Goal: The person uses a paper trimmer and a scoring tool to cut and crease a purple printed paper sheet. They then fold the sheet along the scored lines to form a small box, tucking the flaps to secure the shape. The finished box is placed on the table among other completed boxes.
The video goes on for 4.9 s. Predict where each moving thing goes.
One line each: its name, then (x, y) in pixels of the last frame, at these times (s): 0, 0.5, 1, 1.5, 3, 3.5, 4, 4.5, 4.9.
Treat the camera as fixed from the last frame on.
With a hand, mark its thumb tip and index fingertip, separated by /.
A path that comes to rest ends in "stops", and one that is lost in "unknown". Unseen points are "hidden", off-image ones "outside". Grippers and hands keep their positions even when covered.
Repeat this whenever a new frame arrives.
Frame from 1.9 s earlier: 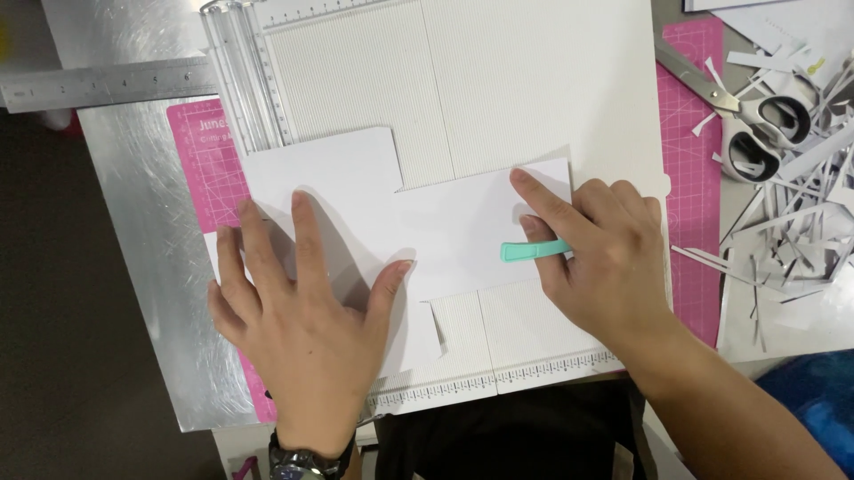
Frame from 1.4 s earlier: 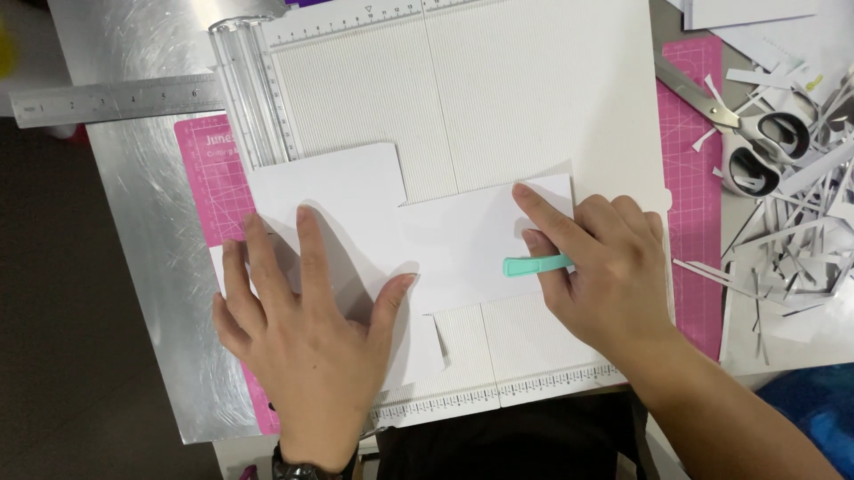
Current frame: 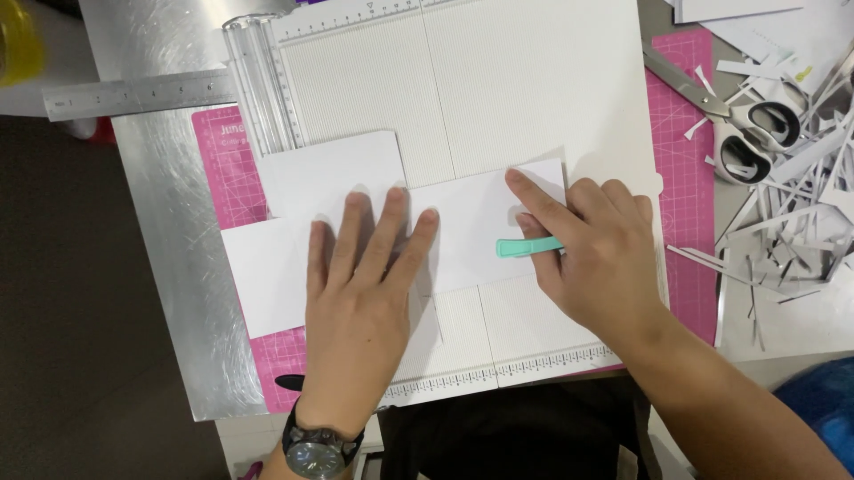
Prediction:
teal scoring tool: (544, 245) (542, 243) (590, 232) (530, 152) (515, 142) (514, 155) (526, 224) (530, 245) (520, 214)
left hand: (396, 261)/(428, 214) (443, 270)/(439, 212) (460, 271)/(445, 208) (451, 272)/(439, 206) (452, 269)/(440, 205) stops
right hand: (531, 212)/(514, 177) (529, 212)/(510, 178) (587, 221)/(557, 173) (479, 165)/(473, 165) (469, 160)/(467, 161) (469, 179)/(470, 184) (482, 241)/(494, 269) (486, 262)/(492, 278) (477, 233)/(482, 230)

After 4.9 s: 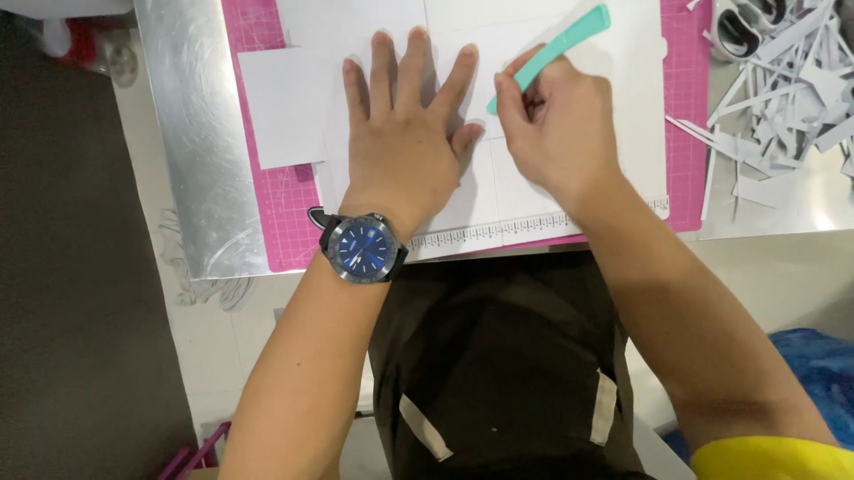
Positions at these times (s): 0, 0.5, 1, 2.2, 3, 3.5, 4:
purple and white paper box template: (388, 96) (387, 95) (391, 93) (396, 92) (399, 94) (434, 122) (470, 162)
teal scoring tool: (547, 55) outside (504, 1) (545, 88) (811, 90) outside outside
left hand: (477, 125)/(469, 48) (478, 125)/(468, 48) (477, 123)/(468, 46) (482, 121)/(470, 45) (324, 85)/(194, 49) (270, 170)/(260, 167) (286, 198)/(280, 195)
right hand: (503, 78)/(505, 84) outside/(533, 55) outside/(512, 39) (507, 87)/(514, 101) (693, 100)/(705, 134) (688, 139)/(719, 84) (685, 168)/(693, 146)

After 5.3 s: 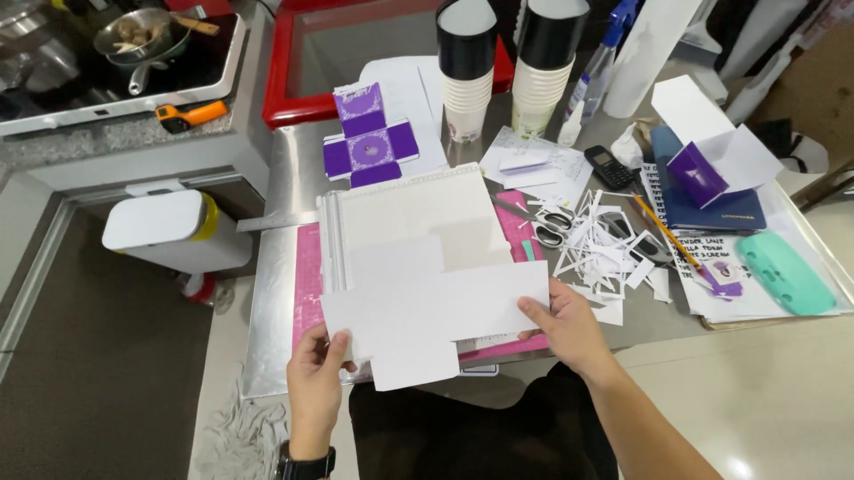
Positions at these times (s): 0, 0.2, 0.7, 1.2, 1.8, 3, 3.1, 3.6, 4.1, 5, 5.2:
purple and white paper box template: (420, 309) (425, 309) (423, 311) (426, 310) (426, 293) stops
left hand: (343, 331)/(343, 325) (344, 332)/(344, 325) (340, 335)/(340, 325) (358, 338)/(333, 312) (403, 316)/(382, 280) (460, 309)/(455, 273) (460, 308)/(451, 271) (447, 310)/(428, 261) (447, 301)/(434, 264) (455, 288)/(466, 252) (461, 289)/(475, 259)
right hand: (520, 298)/(514, 282) (525, 300)/(521, 283) (525, 305)/(522, 285) (510, 286)/(516, 272) (498, 256)/(508, 234) (482, 264)/(475, 230) (466, 269)/(463, 232) (419, 298)/(430, 271) (418, 302)/(437, 259) (464, 336)/(471, 281) (465, 343)/(472, 285)

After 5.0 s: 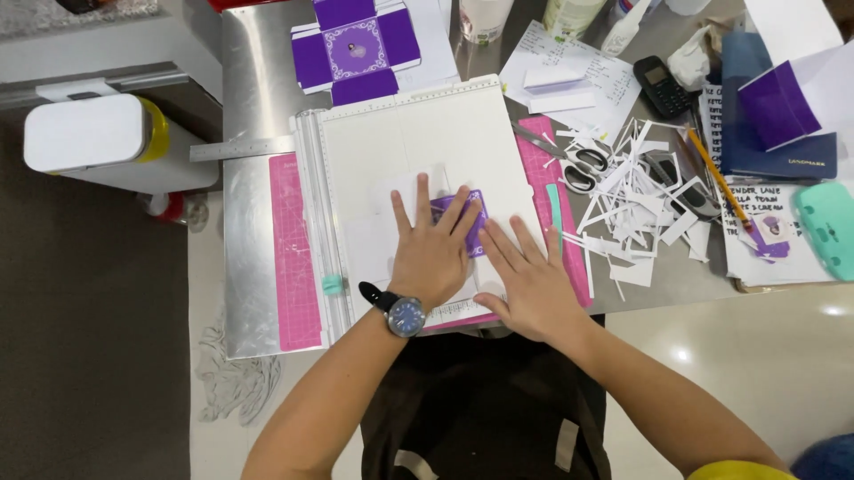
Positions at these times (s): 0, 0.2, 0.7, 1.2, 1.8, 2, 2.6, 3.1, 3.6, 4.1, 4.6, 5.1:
purple and white paper box template: (424, 240) (424, 242) (428, 242) (430, 228) (363, 310) (371, 332) (404, 356) (425, 373) (419, 330) (432, 379) (393, 355) (399, 351)
left hand: (466, 246)/(479, 202) (473, 246)/(488, 208) (488, 233)/(487, 199) (471, 248)/(468, 198) (399, 438)/(389, 444) (398, 467)/(381, 471) outside outside/(285, 340) (336, 375)/(384, 312) outside/(410, 332) (253, 421)/(359, 325) (342, 355)/(349, 306)
right hand: (473, 298)/(483, 235) (474, 306)/(484, 240) (487, 295)/(491, 243) (477, 286)/(497, 237) (511, 449)/(467, 461) outside (541, 399)/(561, 375) (516, 314)/(508, 287) (471, 304)/(471, 252) (434, 436)/(406, 310) (434, 371)/(456, 269) (460, 392)/(442, 342)

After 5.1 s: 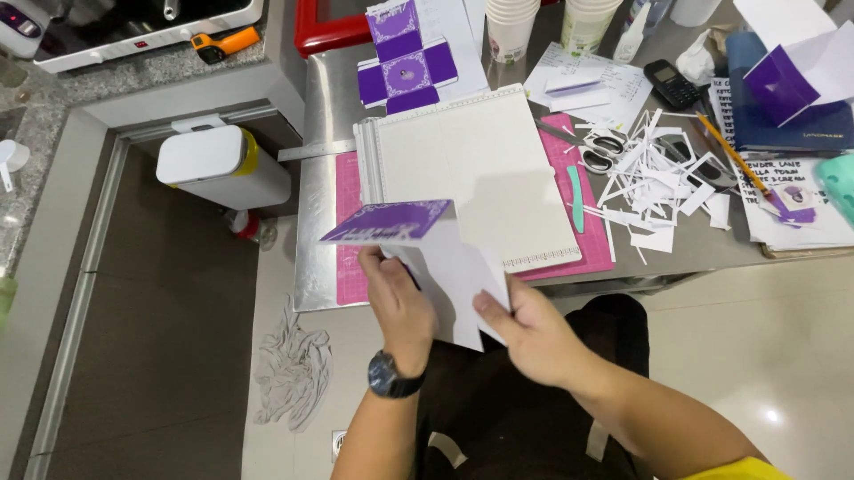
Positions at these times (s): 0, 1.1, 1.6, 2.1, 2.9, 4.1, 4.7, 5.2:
purple and white paper box template: (434, 264) (462, 294) (446, 270) (485, 286) (486, 305) (492, 289) (482, 271) (490, 285)
left hand: (389, 257)/(396, 228) (411, 318)/(410, 245) (389, 281)/(366, 248) (470, 349)/(442, 265) (464, 299)/(465, 297) (440, 285)/(456, 324) (526, 296)/(428, 224) (462, 288)/(481, 272)
right hand: (483, 300)/(470, 266) (500, 260)/(475, 252) (498, 262)/(501, 241) (525, 281)/(518, 258) (543, 316)/(535, 247) (538, 264)/(544, 229) (538, 262)/(533, 223) (538, 255)/(524, 221)

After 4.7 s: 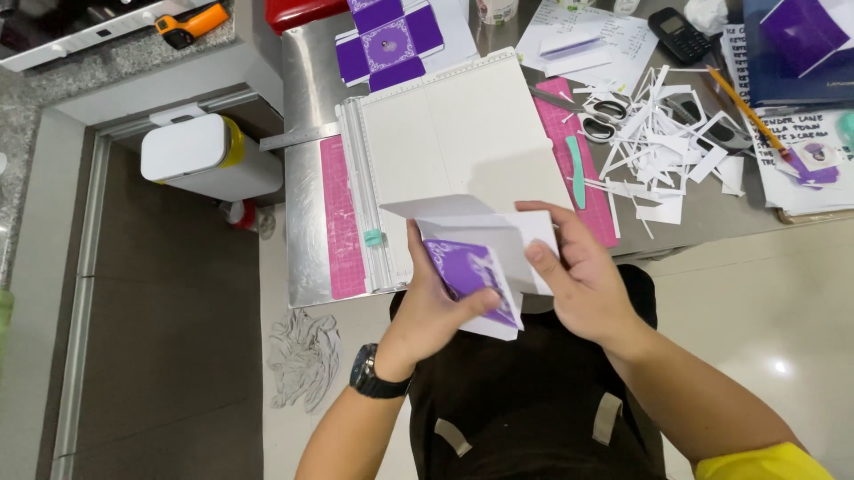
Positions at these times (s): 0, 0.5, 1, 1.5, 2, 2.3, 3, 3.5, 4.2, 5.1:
purple and white paper box template: (474, 260) (484, 272) (475, 284) (474, 312) (455, 298) (452, 300) (442, 310) (518, 327) (510, 327) (490, 307)
left hand: (520, 290)/(415, 210) (455, 276)/(476, 256) (458, 281)/(483, 250) (443, 315)/(476, 320) (437, 369)/(489, 382) (438, 375)/(479, 367) (423, 349)/(448, 300) (515, 396)/(506, 301) (505, 387)/(495, 266) (489, 321)/(443, 238)
right hand: (535, 246)/(528, 202) (534, 238)/(517, 202) (504, 255)/(486, 214) (443, 333)/(480, 231) (409, 339)/(426, 241) (407, 332)/(424, 238) (476, 273)/(453, 238) (518, 294)/(507, 276) (491, 313)/(486, 317) (496, 323)/(485, 303)

